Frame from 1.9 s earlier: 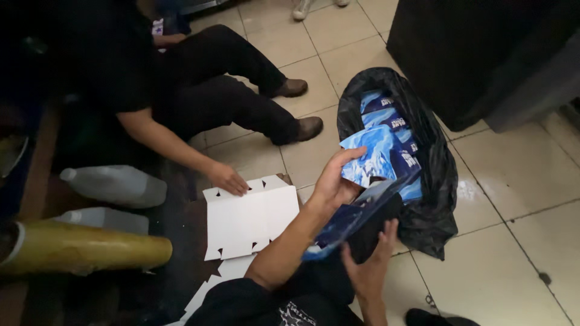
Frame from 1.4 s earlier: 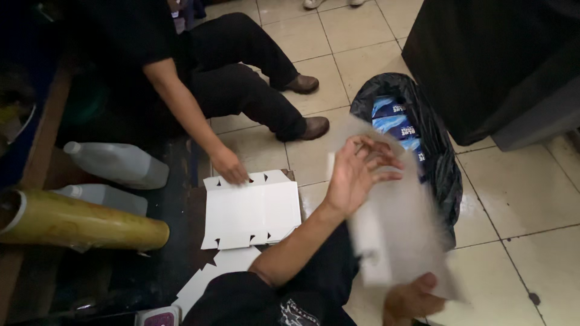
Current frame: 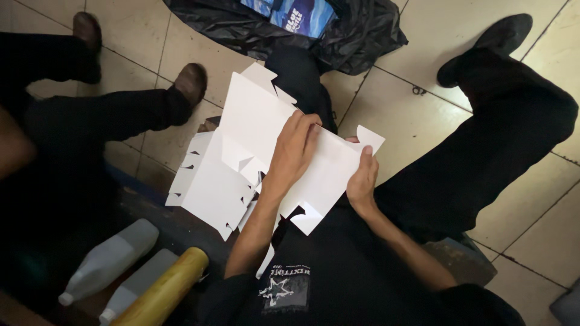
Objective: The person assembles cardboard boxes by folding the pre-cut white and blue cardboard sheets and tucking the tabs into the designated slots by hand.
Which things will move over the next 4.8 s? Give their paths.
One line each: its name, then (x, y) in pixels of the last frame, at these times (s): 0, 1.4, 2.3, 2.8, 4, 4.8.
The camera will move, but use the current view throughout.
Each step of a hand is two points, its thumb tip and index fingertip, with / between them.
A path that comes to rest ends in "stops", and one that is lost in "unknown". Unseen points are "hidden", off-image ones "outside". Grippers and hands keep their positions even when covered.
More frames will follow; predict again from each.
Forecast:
blue and white cardboard box sheet: (295, 149) (273, 119) (285, 115) (295, 115) (295, 105) (307, 89)
left hand: (317, 128)/(318, 122) (340, 165)/(334, 168) (340, 162)/(339, 164) (338, 164)/(338, 160) (316, 180)/(291, 164) (300, 167)/(293, 162)
right hand: (370, 147)/(346, 141) (344, 174)/(353, 149) (343, 176)/(347, 163) (345, 168)/(350, 164) (301, 183)/(317, 161) (334, 118)/(341, 83)

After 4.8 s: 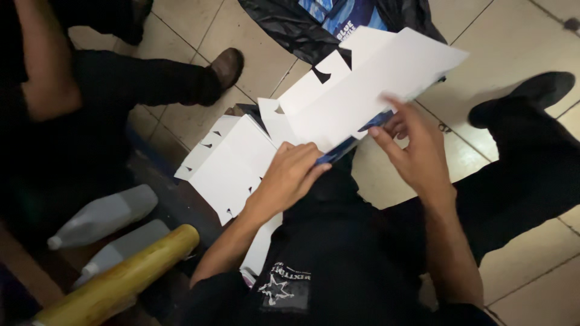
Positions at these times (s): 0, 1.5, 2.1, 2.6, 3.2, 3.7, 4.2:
blue and white cardboard box sheet: (353, 95) (393, 88) (377, 97) (381, 101) (386, 107) (378, 110) (375, 110)
left hand: (330, 169)/(323, 162) (348, 152)/(349, 150) (342, 158)/(345, 152) (345, 162)/(349, 153) (342, 169)/(347, 158) (344, 171)/(346, 160) (345, 167)/(349, 155)
right hand: (372, 129)/(387, 96) (379, 140)/(400, 140) (371, 163)/(381, 153) (374, 157)/(386, 152) (374, 158)/(388, 157) (366, 171)/(377, 161) (365, 168)/(375, 155)

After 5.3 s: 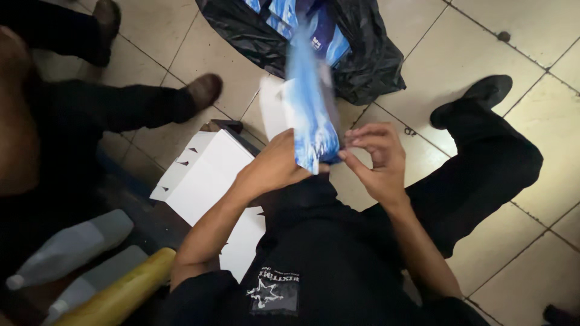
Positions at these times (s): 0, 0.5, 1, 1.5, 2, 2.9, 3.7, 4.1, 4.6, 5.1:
blue and white cardboard box sheet: (306, 109) (302, 94) (324, 100) (327, 133) (349, 188) (369, 185) (367, 183) (370, 183) (366, 188) (361, 196)
left hand: (328, 185)/(316, 160) (334, 163)/(334, 145) (304, 198)/(305, 162) (312, 171)/(302, 133) (342, 182)/(322, 176) (366, 197)/(365, 188) (365, 195)/(362, 182) (361, 193)/(365, 189) (358, 204)/(363, 202) (353, 216)/(358, 213)
right hand: (341, 154)/(353, 140) (342, 154)/(347, 148) (399, 104)/(373, 79) (330, 181)/(347, 123) (364, 202)/(383, 164) (389, 219)/(393, 199) (384, 225)/(382, 202) (385, 229)/(389, 208) (377, 227)/(388, 206) (369, 227)/(379, 202)

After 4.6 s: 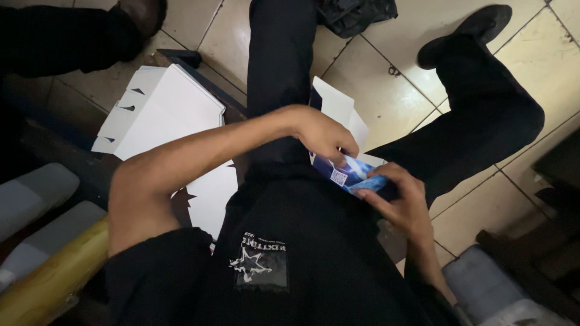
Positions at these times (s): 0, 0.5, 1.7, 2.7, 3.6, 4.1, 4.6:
blue and white cardboard box sheet: (349, 152) (344, 161) (353, 148) (359, 147) stops
left hand: (340, 169)/(345, 166) (334, 181)/(339, 177) (336, 161)/(355, 151) (332, 155)/(344, 124) (345, 168)/(353, 129) (338, 168)/(351, 132) (337, 170)/(351, 135)
right hand: (360, 194)/(373, 173) (352, 195)/(364, 169) (382, 183)/(367, 161) (337, 164)/(331, 153) (352, 167)/(353, 151) (350, 169)/(348, 151) (347, 169)/(342, 157)

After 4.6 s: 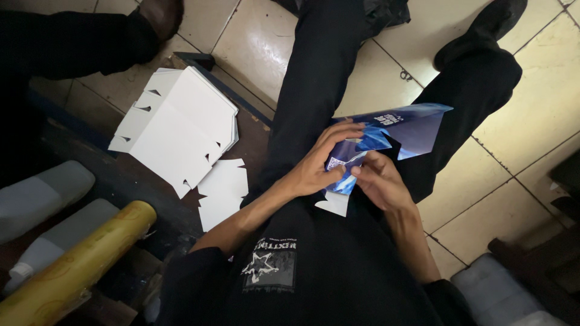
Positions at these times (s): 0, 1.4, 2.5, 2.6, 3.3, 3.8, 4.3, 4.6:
blue and white cardboard box sheet: (370, 147) (368, 150) (366, 147) (362, 142) (364, 136) (365, 139) (370, 140) (368, 145)
left hand: (345, 170)/(360, 136) (335, 171)/(354, 140) (333, 165)/(350, 135) (335, 157)/(344, 123) (346, 156)/(340, 119) (351, 161)/(341, 124) (350, 165)/(343, 125) (341, 171)/(347, 127)
right hand: (355, 169)/(350, 156) (344, 174)/(335, 157) (356, 165)/(355, 139) (356, 175)/(366, 145) (349, 186)/(358, 178) (346, 176)/(369, 153) (349, 174)/(349, 171) (349, 171)/(345, 168)

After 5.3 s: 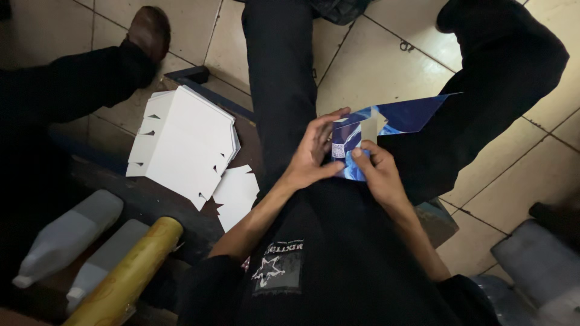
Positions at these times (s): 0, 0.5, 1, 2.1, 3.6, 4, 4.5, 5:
blue and white cardboard box sheet: (367, 136) (360, 139) (364, 137) (369, 136) (341, 158) (329, 157) (326, 141) (320, 160)
left hand: (345, 170)/(339, 118) (339, 152)/(335, 118) (338, 156)/(348, 114) (350, 151)/(356, 117) (299, 122)/(325, 96) (302, 135)/(318, 102) (309, 103)/(310, 83) (299, 116)/(306, 102)
right hand: (354, 151)/(346, 154) (348, 159)/(349, 144) (352, 160)/(359, 146) (358, 172)/(364, 161) (369, 122)/(356, 93) (332, 109)/(328, 79) (367, 78)/(358, 62) (358, 111)/(347, 92)

